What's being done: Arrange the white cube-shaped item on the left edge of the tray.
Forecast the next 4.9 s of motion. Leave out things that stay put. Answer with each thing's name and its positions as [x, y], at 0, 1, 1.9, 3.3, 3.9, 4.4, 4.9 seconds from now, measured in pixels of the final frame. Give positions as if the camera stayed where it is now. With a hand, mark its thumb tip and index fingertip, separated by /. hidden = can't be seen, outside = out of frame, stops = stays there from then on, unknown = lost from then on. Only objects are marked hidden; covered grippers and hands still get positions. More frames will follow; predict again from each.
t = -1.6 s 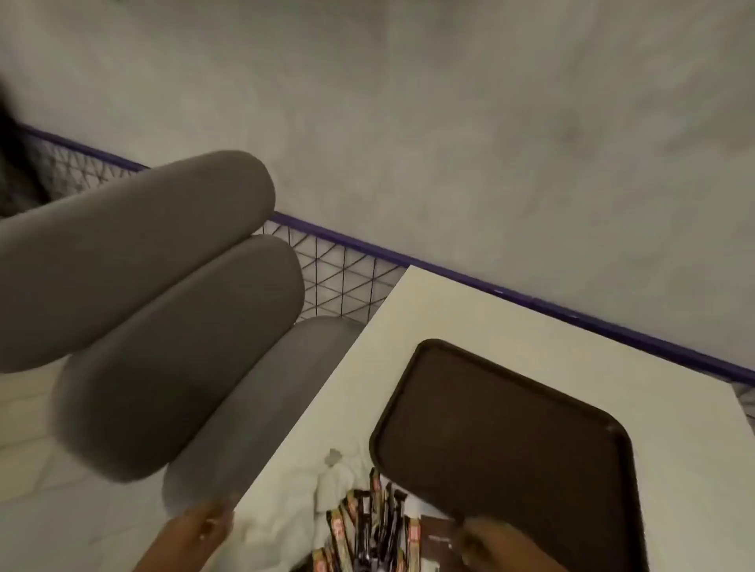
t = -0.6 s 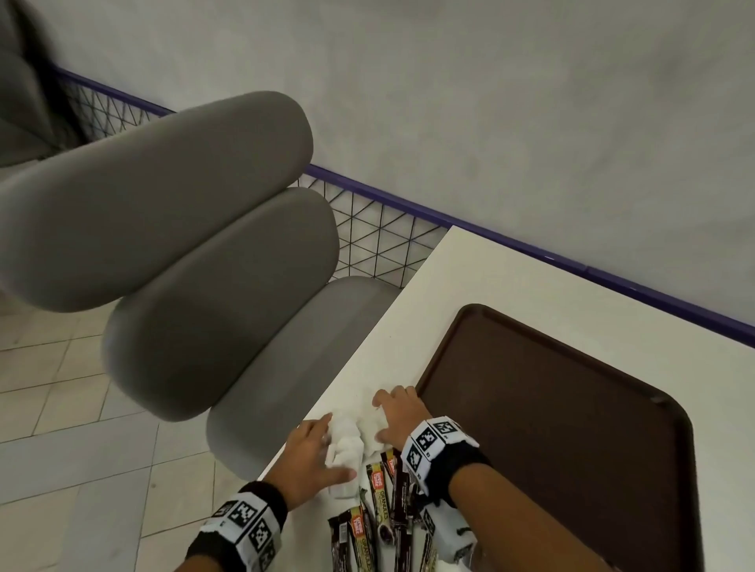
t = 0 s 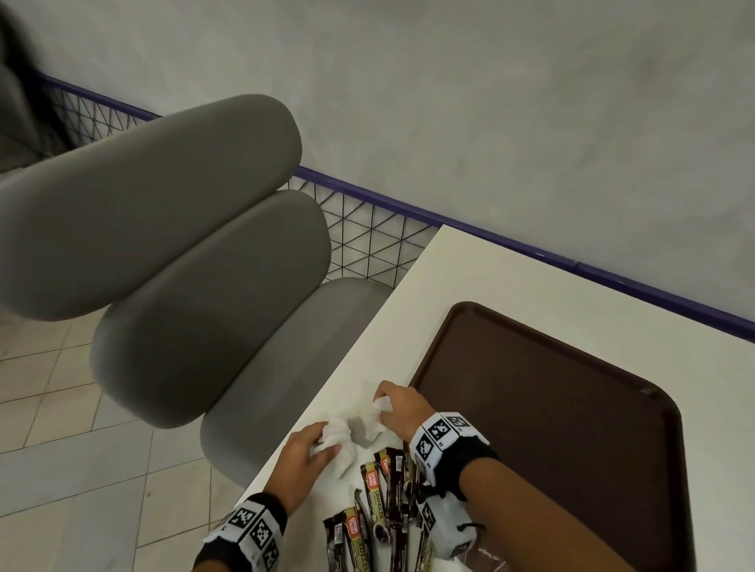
bunch of white cube packets: [348, 434] [382, 400] [389, 375] [376, 344] [393, 339] [396, 339] [386, 339]
white cube packet: hidden hidden [425, 349] [467, 313] stops
white cube packet: hidden hidden hidden hidden hidden [414, 337] [475, 322]
left hand: [344, 443]/[340, 443] [380, 376]/[395, 378] [402, 383]/[406, 369] [393, 342]/[393, 333] [407, 333]/[409, 328] [413, 346]/[409, 329] [402, 347]/[401, 329]
right hand: [383, 411]/[378, 401] [390, 386]/[382, 369] [431, 351]/[436, 349] [482, 315]/[482, 302] [426, 313]/[430, 322] [425, 326]/[434, 324] [485, 325]/[491, 321]

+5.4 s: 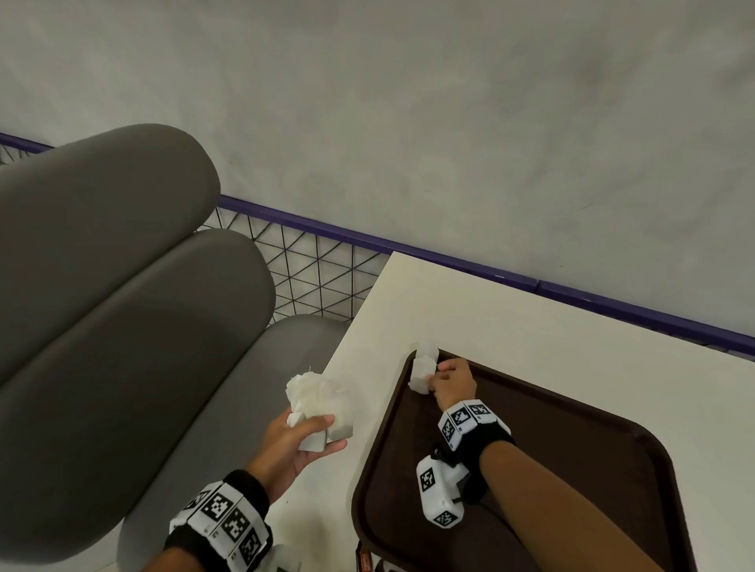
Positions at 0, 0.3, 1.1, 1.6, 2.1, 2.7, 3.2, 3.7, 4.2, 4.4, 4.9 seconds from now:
bunch of white cube packets: [319, 408] [318, 408] [336, 415] [345, 408] [322, 414] [319, 407] [331, 411] [337, 410] [321, 409] [313, 404] [315, 406]
white cube packet: hidden hidden [359, 429] [375, 419] [432, 400] [415, 389] stops
white cube packet: hidden hidden hidden hidden hidden hidden hidden [365, 416] [419, 407] [419, 406] [408, 402]
left hand: [336, 420]/[334, 399] [337, 424]/[331, 399] [352, 425]/[352, 401] [359, 420]/[356, 395] [340, 425]/[337, 404] [338, 418]/[331, 398] [349, 424]/[344, 404] [356, 426]/[353, 400] [332, 419]/[340, 397] [329, 410]/[331, 395] [328, 406]/[331, 396]
right hand: [431, 379]/[439, 370] [433, 379]/[443, 368] [362, 408]/[364, 408] [376, 410]/[385, 412] [439, 398]/[453, 395] [425, 387]/[433, 373] [413, 386]/[421, 383] [371, 417]/[378, 413] [424, 415]/[426, 403] [427, 415]/[427, 403] [414, 411]/[414, 399]

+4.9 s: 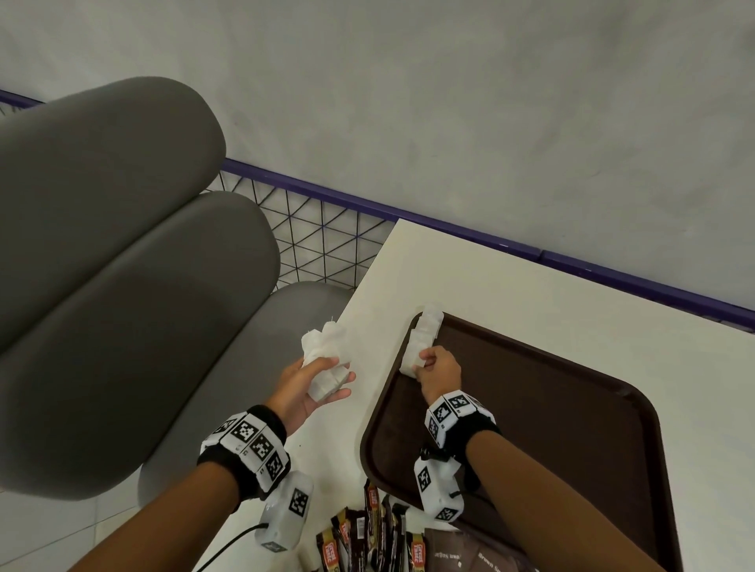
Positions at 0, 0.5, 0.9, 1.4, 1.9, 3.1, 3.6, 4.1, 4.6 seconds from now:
bunch of white cube packets: [327, 359] [332, 362] [348, 372] [346, 376] [333, 368] [352, 379] [333, 372] [334, 370] [340, 370]
white cube packet: hidden hidden [365, 368] [422, 360] [413, 371] hidden hidden hidden hidden
white cube packet: hidden hidden hidden hidden hidden [373, 378] [422, 376] [406, 382] [407, 384]
left hand: [339, 359]/[342, 351] [347, 362]/[347, 352] [366, 376]/[367, 364] [355, 386]/[364, 365] [345, 373]/[347, 360] [364, 382]/[365, 368] [344, 385]/[354, 370] [345, 378]/[348, 366] [351, 378]/[356, 367]
right hand: [418, 369]/[419, 358] [410, 357]/[413, 350] [375, 371]/[374, 365] [435, 371]/[434, 361] [423, 380]/[421, 369] [379, 371]/[385, 369] [430, 385]/[428, 373] [410, 390]/[409, 376] [405, 381]/[405, 372]

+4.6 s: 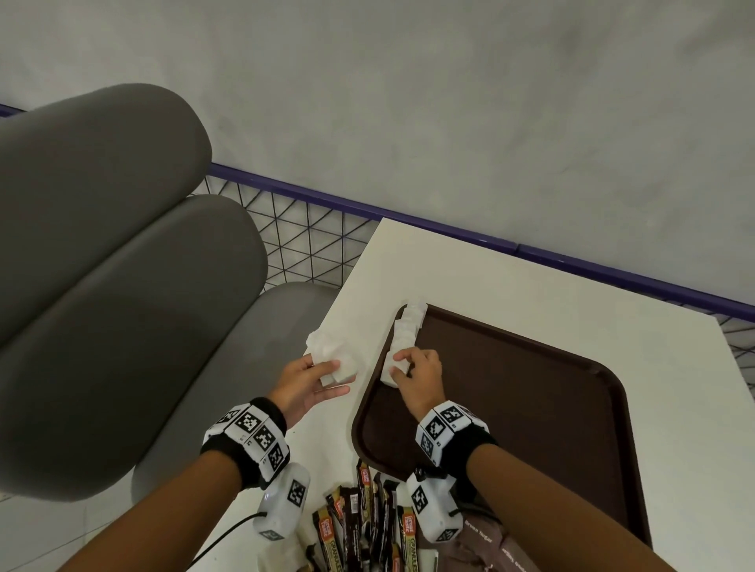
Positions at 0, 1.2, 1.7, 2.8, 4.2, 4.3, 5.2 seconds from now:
bunch of white cube packets: [330, 357] [331, 369] [334, 371] [344, 369] [336, 369] [343, 372] hidden
white cube packet: hidden hidden hidden [359, 381] [384, 394] [381, 400] hidden
white cube packet: hidden hidden hidden hidden [336, 369] [343, 372] [380, 402]
left hand: [341, 364]/[346, 354] [340, 368]/[348, 366] [339, 374]/[346, 371] [352, 379]/[359, 375] [340, 373]/[325, 375] [345, 376]/[332, 380] [316, 415]/[319, 403]
right hand: [393, 367]/[392, 358] [396, 387]/[395, 369] [395, 386]/[394, 372] [364, 379]/[365, 372] [387, 383]/[384, 376] [378, 381]/[375, 376] [385, 412]/[383, 395]

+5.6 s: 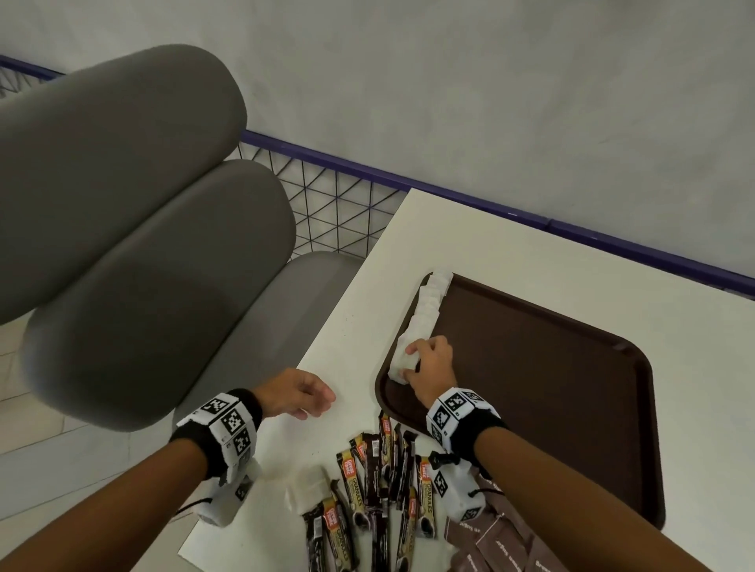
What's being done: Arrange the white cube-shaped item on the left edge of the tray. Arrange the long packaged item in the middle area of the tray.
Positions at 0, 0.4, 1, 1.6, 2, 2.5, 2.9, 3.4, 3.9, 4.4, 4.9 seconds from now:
white cube packet: [307, 488] [307, 488] [354, 392] [403, 367] [400, 385] stops
bunch of long coffee stick sachets: [368, 489] [368, 489] [368, 489] [368, 489] [368, 489] [368, 489] [368, 489] [360, 487] [359, 483] [358, 445] [375, 409]
left hand: [322, 408]/[332, 401] [310, 485]/[313, 456] [352, 396]/[351, 388] [403, 359]/[401, 346] [402, 370]/[404, 363] [390, 367]/[397, 369] [370, 382]/[386, 381] [311, 552]/[323, 491] [335, 531]/[326, 493] [334, 476]/[333, 469] [318, 426]/[305, 434]
right hand: [407, 368]/[408, 351] [360, 393]/[350, 383] [360, 402]/[356, 380] [421, 368]/[425, 355] [410, 387]/[415, 381] [407, 392]/[401, 379] [436, 407]/[428, 401] [411, 479]/[409, 454] [343, 467]/[382, 420] [352, 496]/[368, 425] [372, 453]/[381, 414]

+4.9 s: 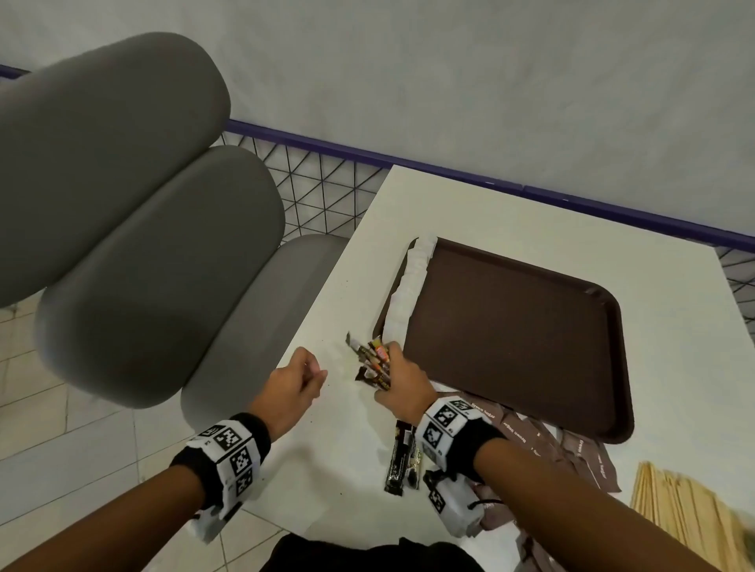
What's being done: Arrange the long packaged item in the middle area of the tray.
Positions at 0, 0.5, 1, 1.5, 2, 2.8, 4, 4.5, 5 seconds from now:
bunch of long coffee stick sachets: [374, 363] [392, 331] [366, 353] [348, 352] [368, 355] [376, 349] [371, 335] [377, 331] [375, 312]
small bunch of dark coffee stick sachets: [403, 460] [403, 460] [403, 460] [403, 432] [408, 365] [421, 351] hidden hidden hidden
long gold and red coffee stick sachet: hidden hidden hidden hidden hidden hidden [426, 312] [408, 312] [432, 309]
left hand: [324, 370]/[314, 376] [416, 331]/[410, 317] [391, 351]/[393, 346] [371, 348]/[367, 342] [393, 353]/[394, 344] [406, 348]/[406, 334] [395, 330]/[391, 317] [402, 325]/[403, 311] [401, 304]/[401, 292]
right hand: [375, 390]/[380, 357] [369, 352]/[390, 322] [394, 372]/[413, 344] [399, 431]/[405, 394] [397, 362]/[407, 338] [405, 338]/[415, 344] [426, 330]/[434, 314] [412, 326]/[412, 311] [440, 315]/[445, 296]

